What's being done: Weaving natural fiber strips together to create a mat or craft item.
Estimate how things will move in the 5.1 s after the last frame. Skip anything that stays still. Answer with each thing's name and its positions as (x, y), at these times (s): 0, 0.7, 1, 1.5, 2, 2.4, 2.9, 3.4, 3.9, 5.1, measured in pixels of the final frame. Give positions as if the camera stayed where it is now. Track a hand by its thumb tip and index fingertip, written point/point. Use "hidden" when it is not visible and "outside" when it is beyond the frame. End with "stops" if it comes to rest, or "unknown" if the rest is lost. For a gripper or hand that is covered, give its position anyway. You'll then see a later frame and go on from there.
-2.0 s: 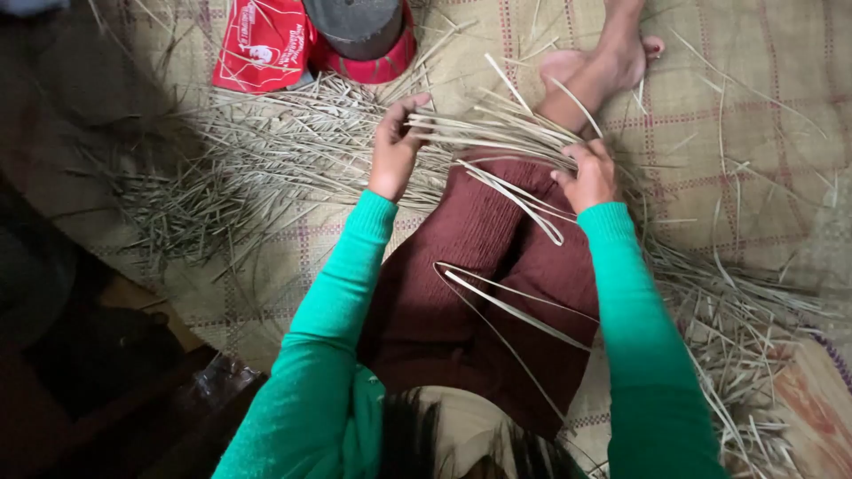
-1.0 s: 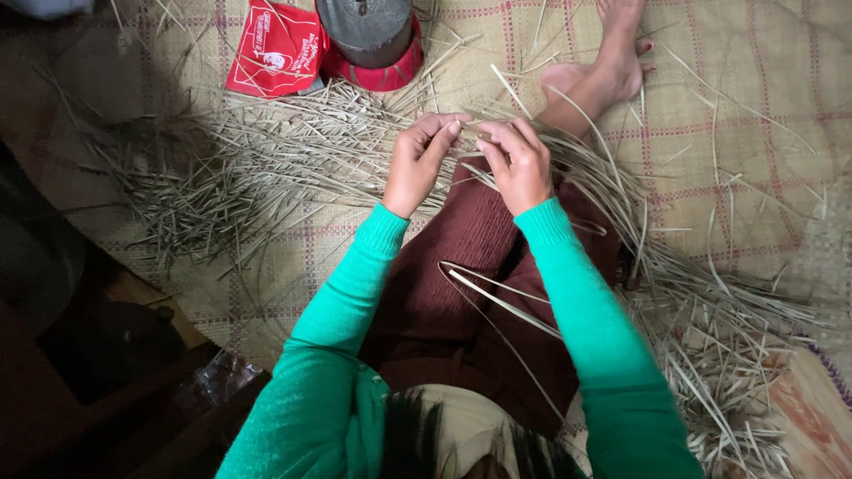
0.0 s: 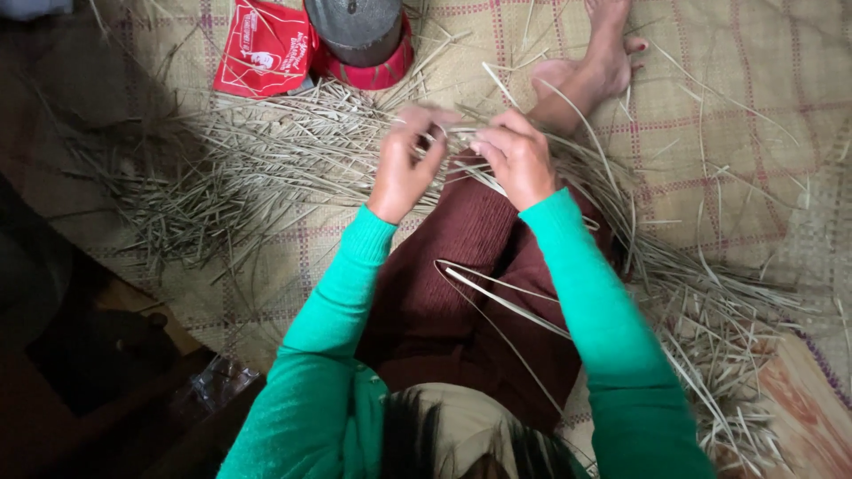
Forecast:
bundle of long pale fiber strips: (513, 138) (543, 144) stops
long pale fiber strip: hidden (621, 134) (619, 209) (568, 296) (525, 324) (509, 324) (505, 293) (511, 237) (572, 209) (556, 214)
left hand: (449, 131)/(456, 119) (594, 127)/(664, 162) (614, 167)/(657, 169) (557, 179)/(580, 181) (532, 211)/(551, 209) (537, 230)/(557, 229) (507, 188)/(525, 172) (410, 128)/(428, 120) (559, 218)/(561, 227) (489, 218)/(497, 200)
right hand: (477, 145)/(475, 140) (630, 148)/(632, 134) (622, 266)/(628, 255) (639, 440)/(615, 422) (682, 308)/(692, 323) (560, 227)/(563, 225) (615, 225)/(620, 220) (736, 276)/(728, 285) (622, 228)/(610, 204) (736, 278)/(721, 267)

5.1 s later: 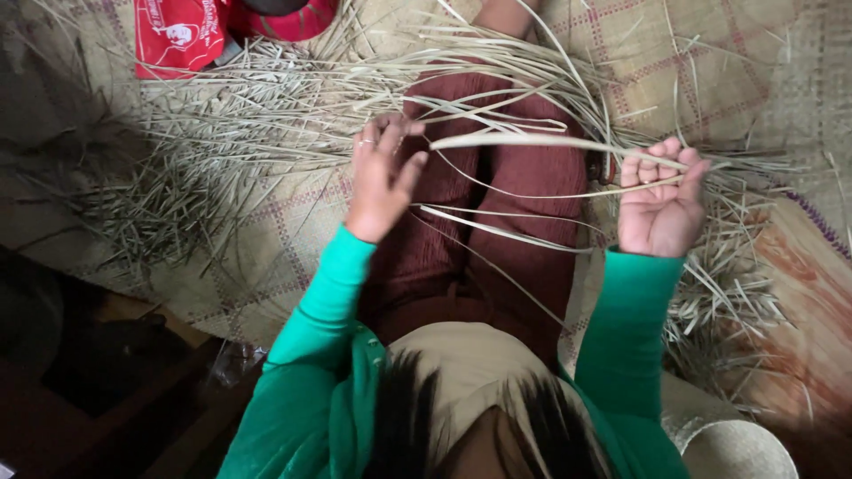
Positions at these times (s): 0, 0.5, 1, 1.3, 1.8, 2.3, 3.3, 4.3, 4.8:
long pale fiber strip: (499, 140) (532, 197) (482, 213) (515, 207) (454, 270) (479, 204) (487, 182) (479, 251) (487, 283)
left hand: (425, 162)/(428, 139) (539, 314)/(544, 288) (530, 214)/(578, 218) (412, 134)/(452, 111) (437, 173)/(473, 162) (474, 205)/(494, 221) (420, 205)/(429, 219) (416, 218)/(416, 201) (380, 177)/(395, 177)
right hand: (706, 169)/(689, 160) (738, 220)/(740, 191) (678, 254)/(656, 230) (742, 267)/(740, 243) (583, 186)/(568, 160) (525, 126)/(490, 116) (614, 111)/(599, 106) (652, 285)/(647, 274) (698, 236)/(685, 216)

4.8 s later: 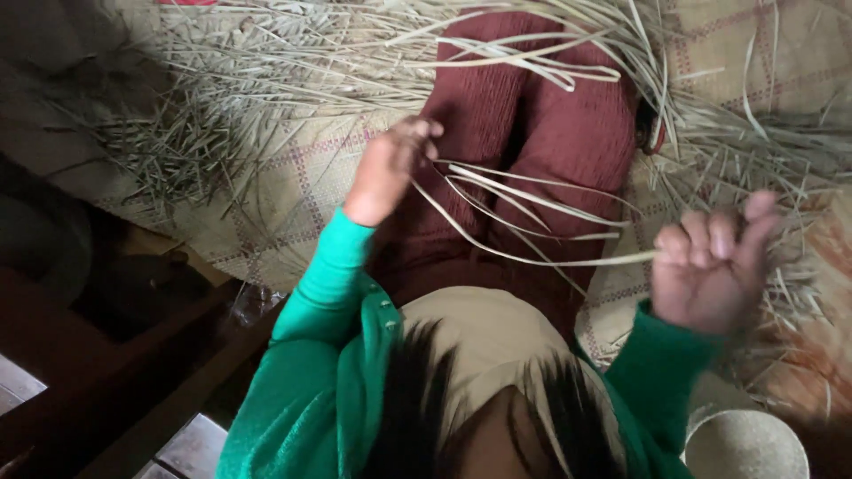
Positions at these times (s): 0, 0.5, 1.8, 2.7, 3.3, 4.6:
long pale fiber strip: (526, 261) (527, 217) (527, 217) hidden hidden hidden
thin folded fiber strip: hidden hidden (516, 133) (586, 98) (599, 120) (516, 122)
left hand: (413, 130)/(429, 130) (349, 90)/outside (426, 155)/(437, 157) (512, 167)/(507, 157) (499, 172)/(492, 172) (531, 169)/(530, 162)
right hand: (783, 226)/(773, 202) (609, 138)/(620, 88) (665, 86)/(650, 101) (572, 126)/(541, 127) (617, 112)/(595, 114) (542, 129)/(528, 121)

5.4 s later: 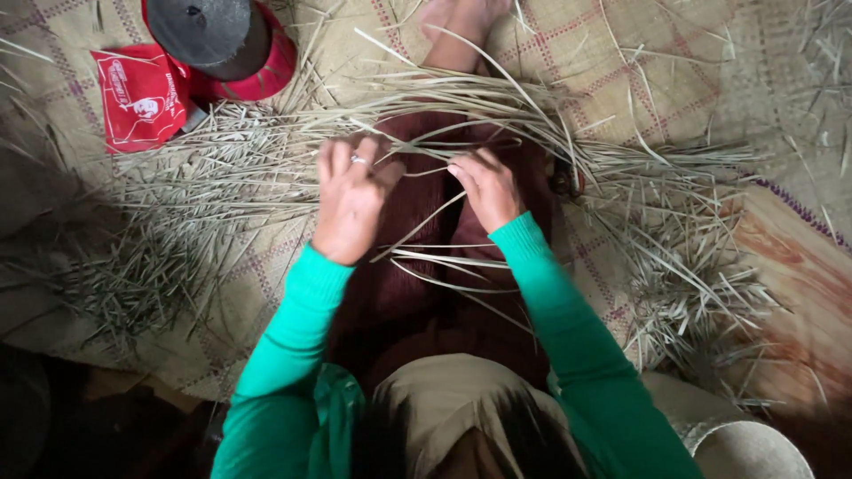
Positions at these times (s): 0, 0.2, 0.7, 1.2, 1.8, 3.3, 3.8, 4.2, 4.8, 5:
thin folded fiber strip: (426, 166) (415, 166) (435, 128) (406, 180) (400, 193) (434, 207) hidden hidden hidden hidden
small bunch of folded fiber strips: (426, 146) (426, 146) (426, 146) (426, 146) (426, 146) (426, 146) (440, 140) (446, 147) (440, 150) (430, 152)
left hand: (396, 178)/(399, 173) (365, 164)/(363, 158) (468, 225)/(476, 198) (409, 161)/(428, 166) (388, 156)/(406, 160) (436, 291)/(427, 269) (459, 149)/(464, 124) (457, 154)/(464, 150) (460, 156)/(464, 152) (464, 161)/(476, 147)
right hand: (453, 171)/(448, 164) (452, 173)/(450, 170) (458, 198)/(450, 204) (421, 270)/(427, 272) (427, 278)/(435, 286) (481, 201)/(470, 184) (481, 167)/(486, 162) (485, 174)/(492, 165) (473, 178)/(477, 160) (470, 178)/(476, 167)

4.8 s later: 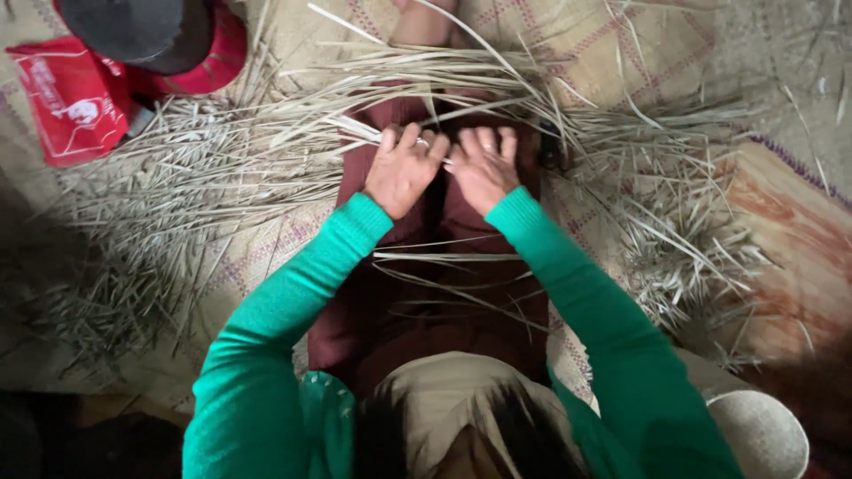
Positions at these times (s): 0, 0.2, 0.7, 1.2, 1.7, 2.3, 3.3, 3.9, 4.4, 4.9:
small bunch of folded fiber strips: (413, 149) (402, 153) (492, 171) (447, 216) (608, 107) (617, 179) hidden hidden hidden hidden
thin folded fiber strip: hidden hidden hidden hidden hidden hidden hidden (448, 125) (439, 161) (390, 157)
left hand: (436, 154)/(440, 149) (441, 159)/(452, 142) (447, 170)/(422, 141) (405, 126)/(404, 112) (418, 122)/(412, 96) (422, 119)/(418, 106) (432, 124)/(435, 116) (424, 136)/(421, 131) (371, 187)/(382, 176) (382, 135)/(357, 110)
right hand: (453, 173)/(456, 152) (450, 174)/(455, 162) (537, 186)/(540, 190) (447, 244)/(451, 246) (639, 155)/(629, 156) (606, 212)/(594, 227) (594, 197)/(596, 195) (468, 174)/(461, 163) (458, 144)/(449, 135) (415, 199)/(400, 186)

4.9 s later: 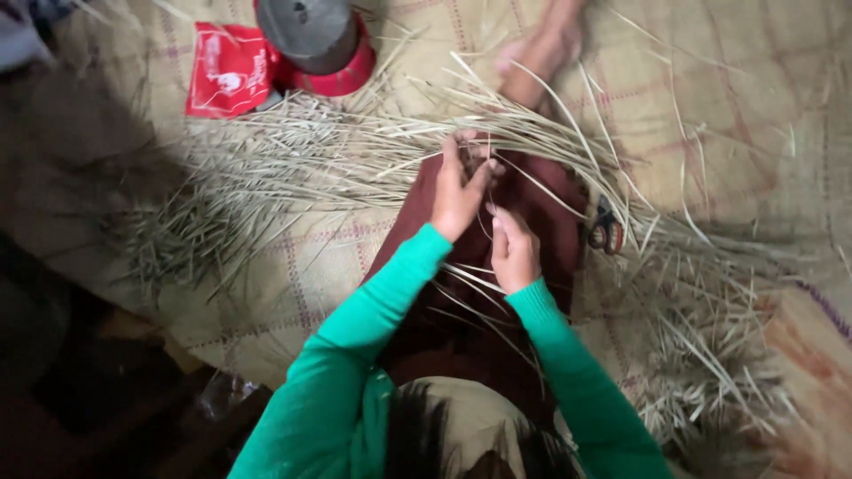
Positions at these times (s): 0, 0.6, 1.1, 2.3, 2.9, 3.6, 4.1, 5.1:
thin folded fiber strip: (489, 180) (445, 185) (442, 187) (461, 203) (571, 205) (554, 290) (511, 288) (511, 288)
left hand: (490, 160)/(474, 135) (422, 118)/(441, 105) (404, 119)/(420, 107) (430, 123)/(454, 121) (516, 303)/(514, 272) (464, 295)/(478, 291) (419, 290)/(445, 272) (500, 197)/(516, 182)
right hand: (497, 222)/(487, 207) (478, 269)/(476, 254) (493, 285)/(485, 289) (499, 298)/(490, 295) (529, 267)/(517, 266) (610, 289)/(607, 283) (658, 227)/(656, 228) (590, 119)/(585, 112)

